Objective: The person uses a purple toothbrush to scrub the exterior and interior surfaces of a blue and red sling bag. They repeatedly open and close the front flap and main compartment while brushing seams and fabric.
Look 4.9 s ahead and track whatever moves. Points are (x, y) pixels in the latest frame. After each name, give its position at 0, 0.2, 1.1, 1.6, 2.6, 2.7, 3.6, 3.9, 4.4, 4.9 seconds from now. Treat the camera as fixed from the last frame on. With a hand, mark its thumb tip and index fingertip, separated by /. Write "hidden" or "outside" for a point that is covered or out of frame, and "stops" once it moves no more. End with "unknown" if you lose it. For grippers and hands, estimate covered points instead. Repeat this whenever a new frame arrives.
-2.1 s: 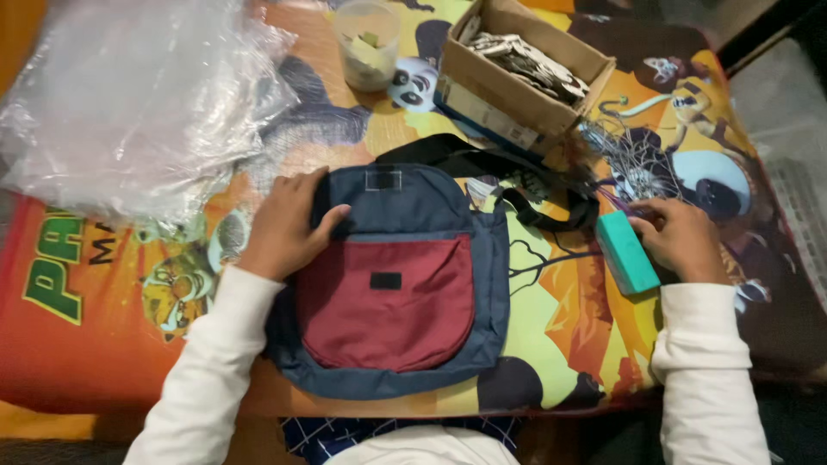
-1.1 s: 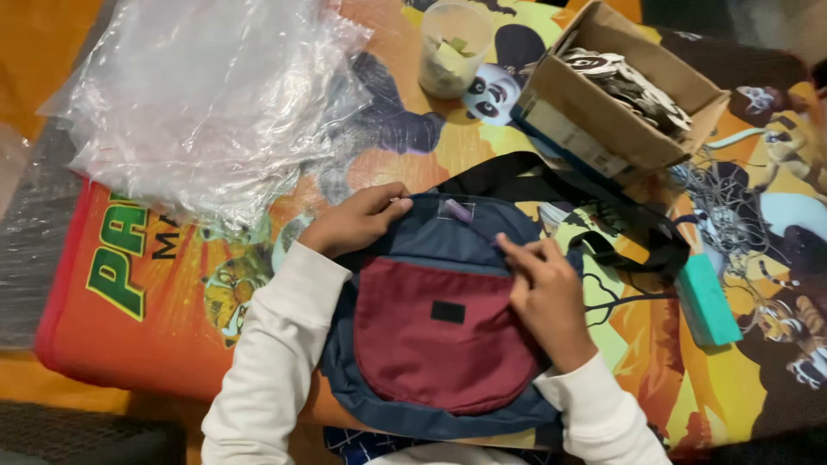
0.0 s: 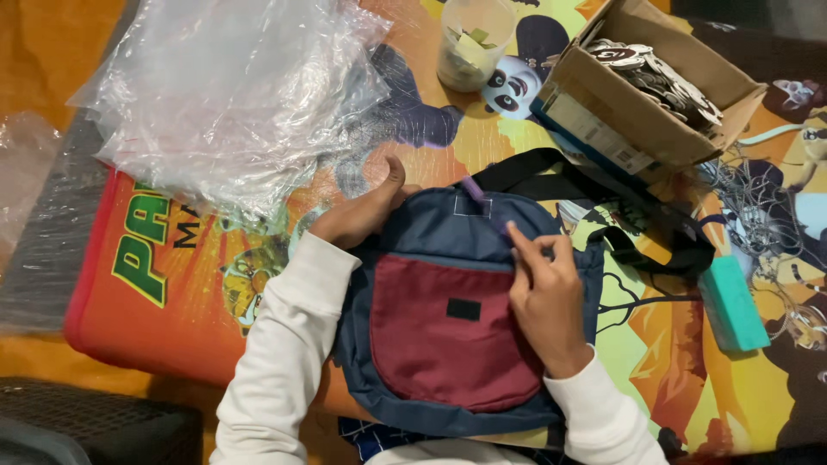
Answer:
purple toothbrush: (503, 223) (451, 242) (512, 281) (511, 249) (570, 275) (541, 296) (555, 257) (528, 264) (551, 255) (525, 260)
left hand: (394, 146)/(442, 194) (393, 144)/(445, 189) (430, 241)/(452, 214) (433, 245)/(453, 219) (430, 244)/(453, 220) (430, 242)/(453, 218) (424, 241)/(451, 196) stops
right hand: (521, 256)/(508, 226) (479, 273)/(456, 249) (535, 318)/(522, 284) (532, 296)/(514, 255) (588, 317)/(576, 282) (569, 349)/(549, 303) (577, 301)/(558, 263) (553, 311)/(534, 268) (565, 291)/(555, 261) (542, 294)/(542, 272)

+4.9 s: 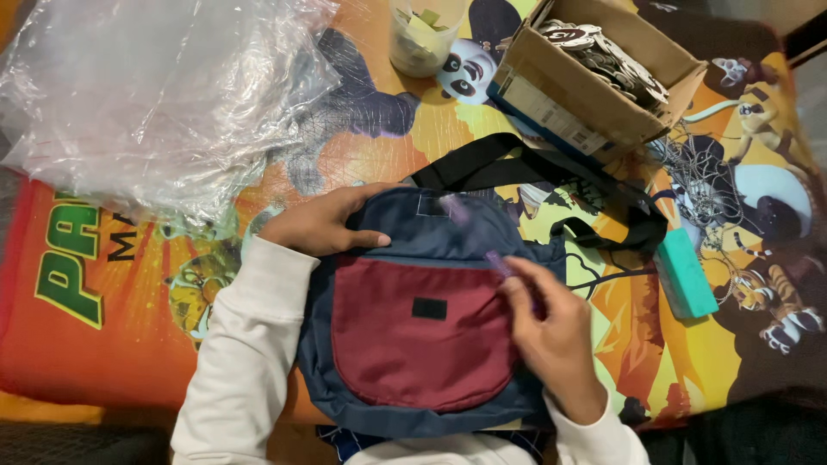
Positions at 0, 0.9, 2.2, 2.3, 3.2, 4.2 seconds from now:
blue and red sling bag: (429, 309) (429, 310) (430, 312) (429, 313) (429, 311) (469, 266)
purple toothbrush: (488, 251) (494, 253) (456, 240) (502, 224) (523, 285) (509, 291)
left hand: (388, 241)/(411, 188) (395, 254)/(416, 205) (397, 260)/(419, 207) (393, 262)/(419, 208) (389, 257)/(415, 213) (411, 225)/(411, 185)
right hand: (508, 283)/(506, 261) (516, 280)/(499, 254) (488, 283)/(461, 251) (522, 270)/(505, 231) (551, 322)/(531, 291) (544, 331)/(517, 293)

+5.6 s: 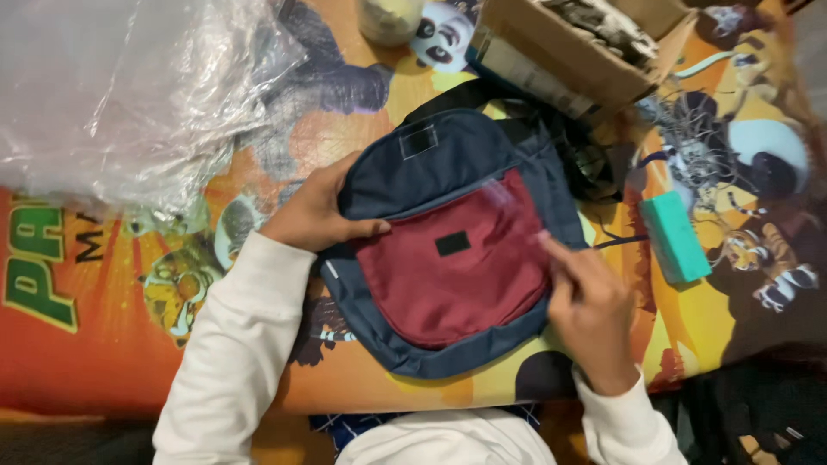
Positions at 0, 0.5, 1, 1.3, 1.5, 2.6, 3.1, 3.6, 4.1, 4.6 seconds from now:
blue and red sling bag: (452, 243) (447, 245) (443, 246) (442, 247) (444, 246) (446, 242) (453, 244) (454, 246) (471, 248) (468, 257)
purple toothbrush: (534, 230) (430, 313) (451, 262) (449, 292) (475, 259) (463, 241) (520, 244) (566, 236) (574, 242) (594, 247)
left hand: (402, 228)/(405, 157) (388, 229)/(391, 149) (386, 231)/(387, 147) (385, 230)/(384, 143) (386, 230)/(381, 143) (391, 226)/(378, 127) (429, 347)/(431, 290) (424, 346)/(430, 307) (406, 253)/(372, 193) (472, 343)/(477, 252)
right hand: (560, 267)/(538, 241) (475, 327)/(438, 317) (503, 291)/(458, 267) (513, 317)/(456, 294) (519, 290)/(484, 262) (504, 266)/(474, 252) (546, 269)/(533, 250) (595, 268)/(580, 248) (604, 266)/(587, 247) (613, 278)/(608, 261)

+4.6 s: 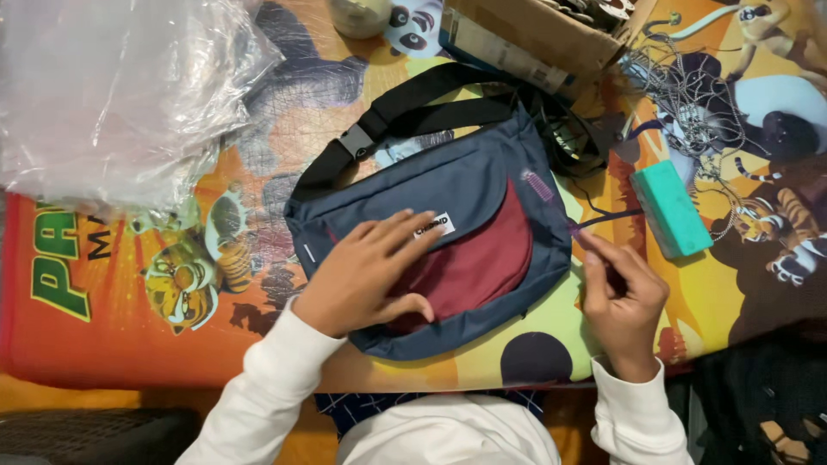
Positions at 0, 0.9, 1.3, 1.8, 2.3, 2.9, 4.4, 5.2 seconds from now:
blue and red sling bag: (433, 236) (423, 243) (418, 242) (418, 241) (417, 242) (423, 241) (422, 244) (435, 248)
purple toothbrush: (569, 221) (484, 195) (478, 218) (442, 195) (436, 246) (549, 178) (466, 236) (404, 248)
left hand: (439, 321)/(444, 231) (381, 284)/(368, 247) (361, 285)/(347, 259) (356, 285)/(323, 243) (355, 287)/(328, 233) (354, 287)/(360, 248) (359, 289)/(326, 236) (339, 233)/(326, 229)
right hand: (591, 252)/(582, 235) (522, 235)/(492, 203) (518, 260)/(482, 230) (478, 233)/(451, 204) (488, 265)/(443, 252) (587, 228)/(562, 184) (507, 256)/(465, 239) (448, 273)/(412, 258)

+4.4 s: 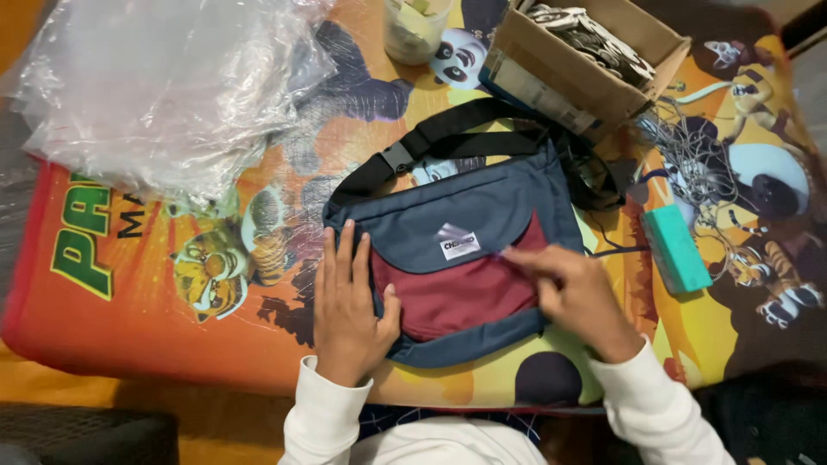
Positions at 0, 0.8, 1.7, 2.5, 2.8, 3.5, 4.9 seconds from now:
blue and red sling bag: (456, 253) (465, 259) (462, 258) (465, 261) (461, 261) (469, 263) (473, 259)
purple toothbrush: (496, 251) (438, 256) (445, 241) (522, 192) (440, 250) (498, 221) (514, 228)
left hand: (391, 291)/(367, 236) (375, 236)/(362, 231) (374, 244)/(361, 229) (374, 242)/(353, 240) (364, 234)/(354, 254) (366, 248)/(357, 260) (370, 246)/(363, 251)
right hand: (533, 273)/(497, 252) (477, 284)/(446, 265) (479, 271)/(448, 247) (548, 230)/(528, 196) (479, 279)/(446, 258) (526, 250)/(505, 229) (550, 258)/(520, 238)

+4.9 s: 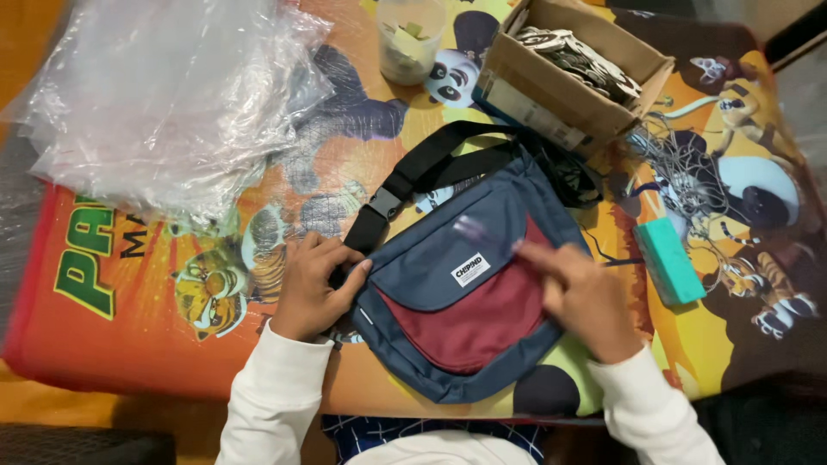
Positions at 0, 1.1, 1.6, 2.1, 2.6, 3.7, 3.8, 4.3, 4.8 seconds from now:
blue and red sling bag: (470, 275) (463, 275) (430, 258) (411, 241) (411, 243) (422, 245) (431, 245) (440, 240) (445, 241)
purple toothbrush: (510, 244) (493, 282) (505, 284) (533, 224) (496, 270) (544, 242) (513, 281) (502, 305) (489, 297)
left hand: (369, 263)/(362, 268) (375, 292)/(399, 276) (384, 325)/(388, 278) (351, 306)/(388, 296) (376, 327)/(382, 303) (404, 308)/(398, 302) (425, 300)/(409, 307) (497, 313)/(485, 308) (481, 303)/(467, 310)
right hand: (546, 273)/(516, 254) (487, 325)/(504, 276) (527, 301)/(513, 294) (558, 241)/(551, 235) (514, 273)/(506, 271) (570, 260)/(558, 252) (538, 300)/(528, 308) (500, 335)/(512, 304) (490, 322)/(499, 298)

